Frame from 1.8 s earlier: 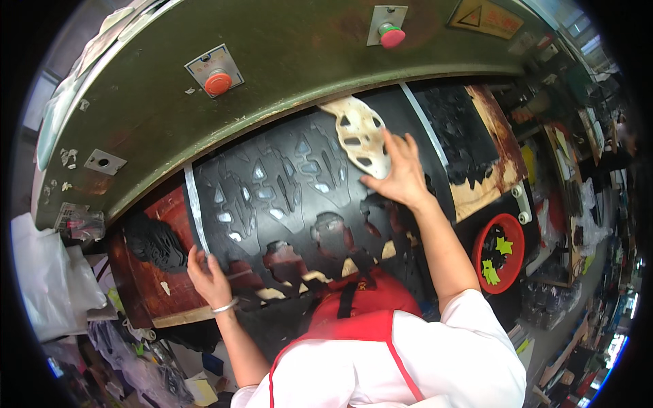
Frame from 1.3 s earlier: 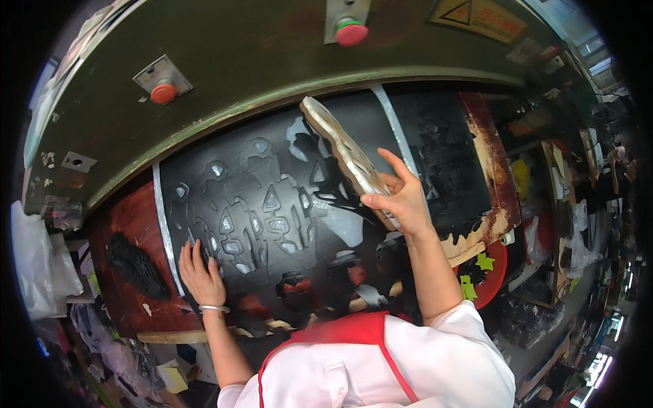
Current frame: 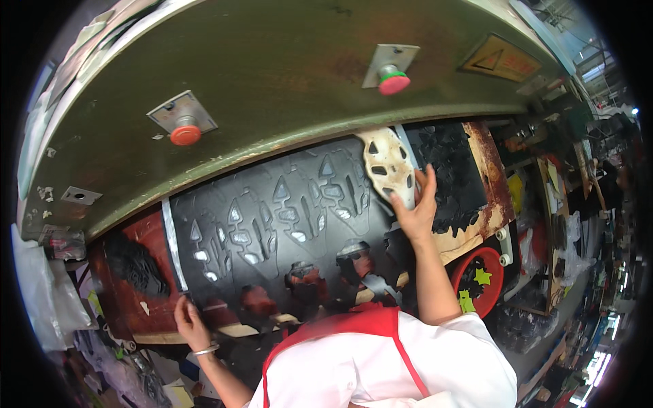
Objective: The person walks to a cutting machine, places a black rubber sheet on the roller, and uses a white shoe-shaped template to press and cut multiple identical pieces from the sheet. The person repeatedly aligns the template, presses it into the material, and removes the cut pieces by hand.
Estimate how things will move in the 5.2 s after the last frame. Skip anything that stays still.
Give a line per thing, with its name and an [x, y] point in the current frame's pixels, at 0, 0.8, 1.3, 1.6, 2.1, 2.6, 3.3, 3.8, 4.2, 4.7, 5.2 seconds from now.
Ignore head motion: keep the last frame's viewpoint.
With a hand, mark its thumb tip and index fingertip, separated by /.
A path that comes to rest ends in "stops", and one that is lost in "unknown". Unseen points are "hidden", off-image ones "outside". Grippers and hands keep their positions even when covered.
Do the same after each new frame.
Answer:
white shoe-shaped cutting template: [388, 165] [381, 155] [378, 148] [388, 172] [414, 210] [455, 211] [474, 243] stops
large black rubber sheet: [286, 219] [278, 193] [291, 200] [285, 225] [329, 260] [329, 260] [329, 260] [357, 268] [347, 273] [368, 253] [356, 288]
bunch of black cut rubber pieces: hidden hidden hidden hidden [391, 228] [400, 231] [403, 218] [290, 103] [372, 257] [311, 211] [153, 103]
red-brown wooden sliding table: [301, 230] [282, 205] [305, 216] [307, 237] [304, 207] stops
left hand: [190, 301]/[187, 293] [176, 236]/[177, 237] [177, 267]/[190, 273] [174, 295]/[179, 293] [366, 275]/[369, 261] [399, 283]/[405, 278] [400, 235]/[405, 241] [238, 48]/[268, 50] [373, 284]/[386, 275] [275, 198]/[290, 198] [64, 92]/[85, 48]
right hand: [391, 194]/[428, 164] [390, 144]/[425, 131] [413, 200]/[417, 208] [400, 217]/[422, 176] [427, 255]/[436, 204] [455, 242]/[463, 221] [404, 256]/[413, 258] [424, 255]/[423, 264] [403, 254]/[389, 282] [370, 275]/[370, 282] [364, 304]/[372, 296]

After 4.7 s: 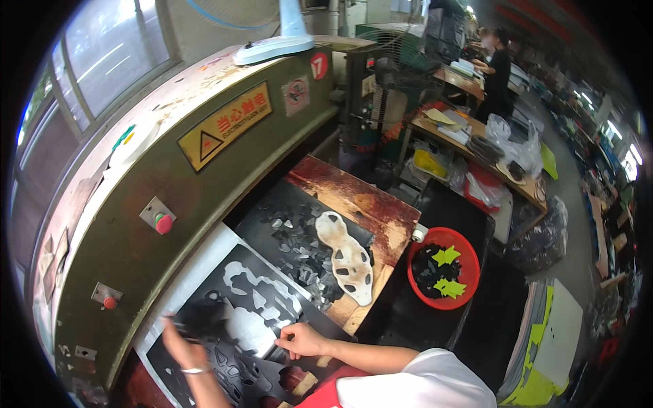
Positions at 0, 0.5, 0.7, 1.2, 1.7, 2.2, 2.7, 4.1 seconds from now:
large black rubber sheet: [240, 326] [233, 353] [229, 353] [233, 359] [231, 372] [230, 367] [218, 379] [210, 382]
bunch of black cut rubber pieces: [199, 318] [91, 291] [212, 354] [168, 339] [138, 359] [179, 377] [78, 348] [169, 404]
left hand: [162, 318]/[171, 315] [56, 290]/[54, 273] [223, 365]/[218, 358] [120, 323]/[129, 319] [128, 359]/[126, 347] [158, 376]/[162, 371] unknown
right hand: [276, 342]/[285, 346] [278, 365]/[282, 356] [276, 373]/[281, 371] [286, 370]/[287, 367] [272, 401]/[274, 397] [264, 397]/[265, 395] outside outside

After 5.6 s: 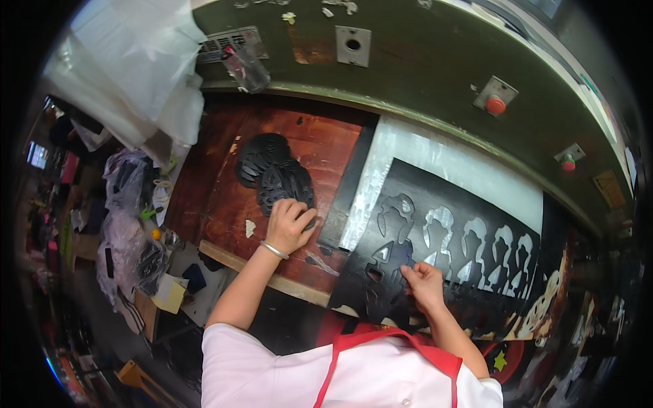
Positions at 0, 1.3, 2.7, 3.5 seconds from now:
large black rubber sheet: [449, 255] [473, 269] [464, 264] [464, 264]
black rubber scrap strip: hidden [461, 276] [413, 263] [400, 252]
left hand: [310, 224]/[315, 212] [386, 237]/[381, 231] [411, 281]/[389, 286] [411, 283]/[399, 279]
right hand: [402, 266]/[408, 277] [470, 289]/[469, 273] [429, 278]/[420, 279] [422, 270]/[417, 269]

